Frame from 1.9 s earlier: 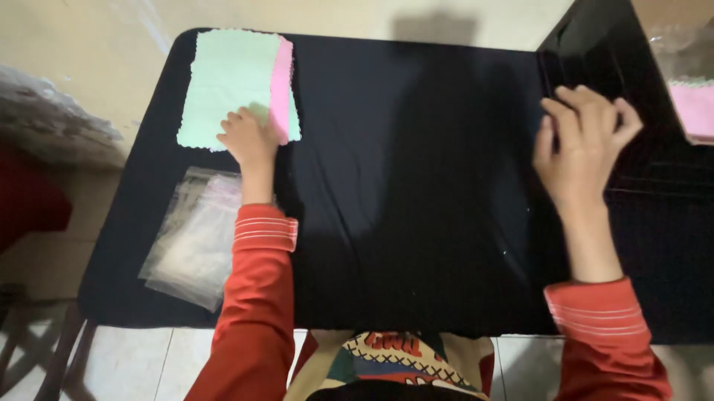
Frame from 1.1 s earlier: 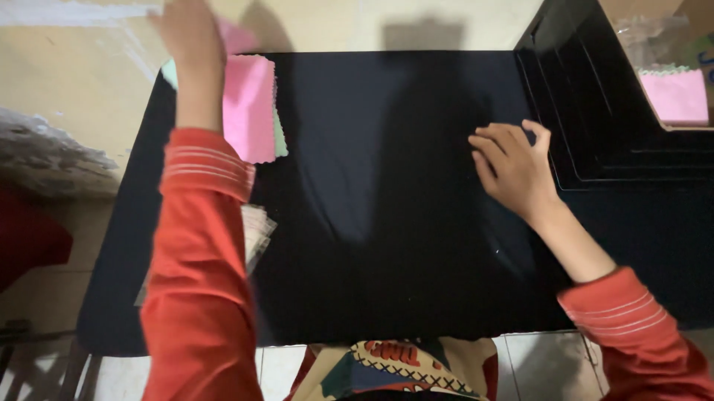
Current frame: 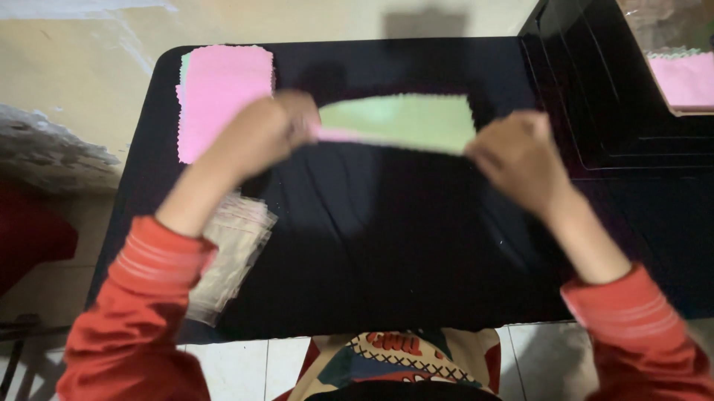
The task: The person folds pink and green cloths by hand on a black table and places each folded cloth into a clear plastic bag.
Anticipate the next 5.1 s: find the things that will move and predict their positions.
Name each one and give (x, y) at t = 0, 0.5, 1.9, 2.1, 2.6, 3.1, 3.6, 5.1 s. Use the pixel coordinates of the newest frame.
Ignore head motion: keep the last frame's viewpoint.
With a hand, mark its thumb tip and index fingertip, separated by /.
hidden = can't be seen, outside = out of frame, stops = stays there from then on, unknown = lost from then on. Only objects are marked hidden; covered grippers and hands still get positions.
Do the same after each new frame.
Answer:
pink and green cloth pair: (393, 123) (386, 199) (383, 199) (385, 197) (384, 199) (383, 198) (383, 194) (401, 195)
left hand: (314, 135)/(317, 117) (353, 221)/(346, 216) (359, 189)/(338, 157) (385, 213)/(375, 180) (353, 200)/(335, 173) (345, 190)/(333, 164) (324, 159)/(323, 150) (372, 143)/(366, 125)
right hand: (474, 154)/(475, 146) (425, 218)/(428, 209) (414, 180)/(428, 148) (381, 212)/(386, 182) (425, 196)/(436, 169) (410, 186)/(410, 160) (369, 206)/(365, 200) (373, 225)/(373, 224)

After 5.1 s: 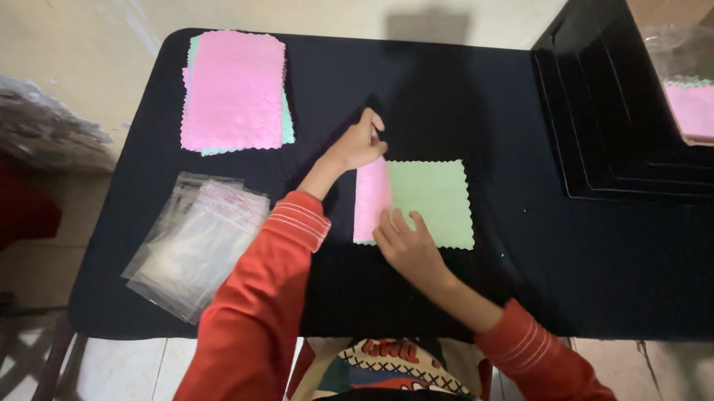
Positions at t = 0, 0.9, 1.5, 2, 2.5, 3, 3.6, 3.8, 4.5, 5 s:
pink and green cloth pair: (411, 203) (418, 204) (417, 205) (417, 205) (417, 203) (416, 204) (414, 204) (416, 204) (394, 202) (389, 198)
left hand: (385, 147)/(381, 129) (394, 157)/(397, 144) (397, 171)/(397, 163) (395, 191)/(397, 161) (371, 167)/(371, 152) (370, 164)/(367, 155) (367, 160)/(365, 150) (367, 156)/(365, 152) (396, 146)/(386, 156) (371, 161)/(372, 155)
right hand: (381, 231)/(381, 230) (395, 237)/(392, 231) (349, 245)/(352, 198) (354, 292)/(351, 243) (363, 242)/(349, 234) (378, 228)/(370, 228) (451, 221)/(452, 224) (465, 237)/(474, 241) (387, 232)/(386, 229) (369, 237)/(367, 239)

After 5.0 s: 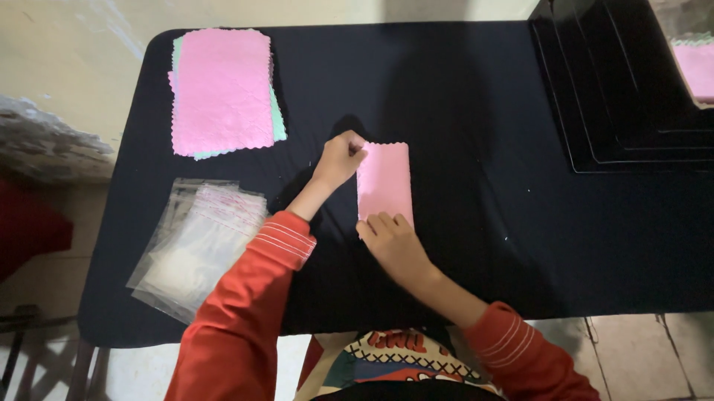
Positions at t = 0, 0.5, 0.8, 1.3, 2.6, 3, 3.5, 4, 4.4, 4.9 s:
pink and green cloth pair: (385, 188) (382, 191) (382, 194) (383, 191) (383, 194) (382, 194) (383, 195) (382, 189) (383, 192) (382, 210)
left hand: (365, 151)/(366, 145) (359, 153)/(369, 132) (374, 187)/(369, 154) (380, 193)/(374, 159) (394, 217)/(385, 181) (367, 244)/(370, 221) (358, 239)/(362, 229) (364, 214)/(361, 218) (373, 221)/(371, 214) (369, 240)/(366, 227)
right hand: (367, 229)/(365, 232) (376, 206)/(375, 198) (384, 186)/(388, 155) (390, 195)/(396, 163) (394, 215)/(394, 182) (405, 239)/(390, 218) (399, 254)/(390, 219) (388, 234)/(377, 205) (393, 225)/(382, 212) (400, 236)/(391, 223)

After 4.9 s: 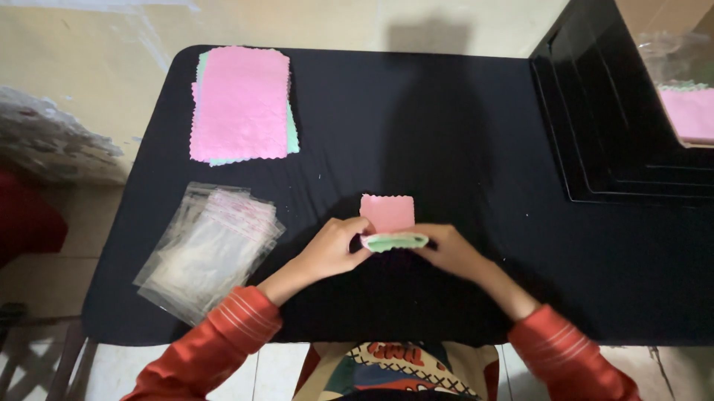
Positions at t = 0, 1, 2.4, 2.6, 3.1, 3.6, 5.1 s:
pink and green cloth pair: (389, 223) (388, 216) (385, 218) (389, 212) (390, 216) (397, 227) (398, 189)
left hand: (376, 250)/(374, 238) (367, 207)/(362, 208) (400, 230)/(383, 193) (396, 220)/(382, 191) (399, 205)/(401, 189) (412, 223)/(425, 198) (416, 207)/(394, 172)
right hand: (406, 249)/(397, 235) (412, 203)/(419, 196) (381, 245)/(385, 197) (387, 238)/(390, 192) (439, 178)/(438, 153) (427, 180)/(417, 168) (399, 206)/(402, 173)

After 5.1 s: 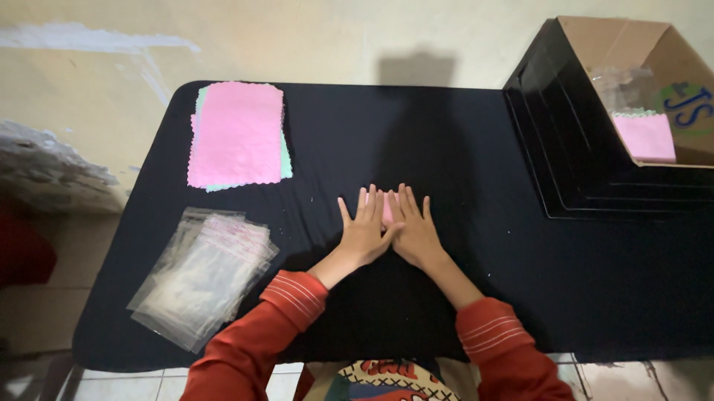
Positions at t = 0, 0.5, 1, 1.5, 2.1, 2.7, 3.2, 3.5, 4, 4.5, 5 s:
clear plastic bag: hidden hidden hidden hidden hidden hidden (210, 278) (220, 274) (232, 277) (387, 250) (392, 234)
left hand: (403, 226)/(382, 194) (393, 220)/(376, 192) (390, 215)/(374, 193) (409, 231)/(385, 196) (391, 222)/(381, 191) (388, 214)/(368, 187) (257, 289)/(226, 269) (251, 291)/(242, 287) (254, 268)/(251, 267) (372, 221)/(371, 224) (381, 227)/(387, 224)
right hand: (388, 225)/(389, 194) (394, 224)/(394, 192) (395, 224)/(397, 193) (386, 225)/(388, 195) (395, 227)/(400, 192) (401, 213)/(413, 183) (427, 192)/(438, 169) (426, 196)/(438, 171) (427, 194)/(434, 173) (392, 253)/(385, 223) (394, 235)/(397, 233)

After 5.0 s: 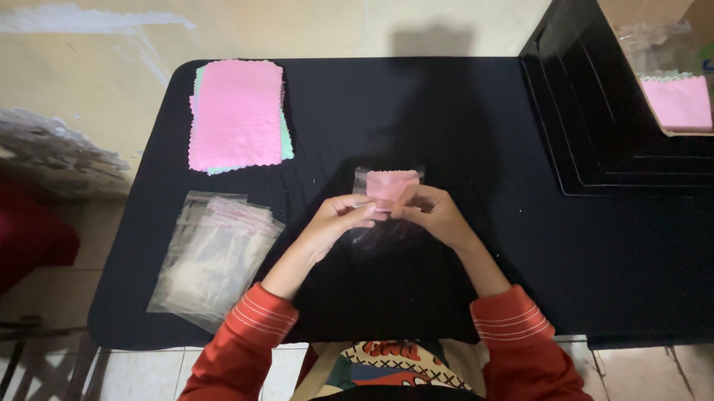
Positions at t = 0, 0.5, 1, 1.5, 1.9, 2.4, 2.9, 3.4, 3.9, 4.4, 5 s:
pink and green cloth pair: (392, 189) (392, 189) (392, 189) (392, 190) (395, 195) (400, 198) (397, 197) (409, 150) (382, 167) (386, 181) (390, 196)
clear plastic bag: (389, 212) (364, 189) (393, 239) (374, 232) (367, 227) (371, 239) (365, 246) (370, 241) (369, 237) (368, 237) (359, 241)
left hand: (377, 205)/(384, 202) (374, 211)/(374, 211) (403, 259)/(398, 195) (365, 217)/(364, 217) (356, 209)/(369, 210) (367, 222)/(382, 199) (372, 214)/(377, 208) (374, 212)/(379, 209) (373, 206)/(376, 203) stops
right hand: (392, 213)/(396, 211) (429, 172)/(400, 175) (393, 238)/(390, 237) (394, 163)/(390, 165) (394, 186)/(395, 173) (396, 197)/(398, 181) (395, 191)/(396, 169) (424, 143)/(443, 110) (393, 161)/(406, 130) (391, 173)/(395, 143) (391, 184)/(387, 162)

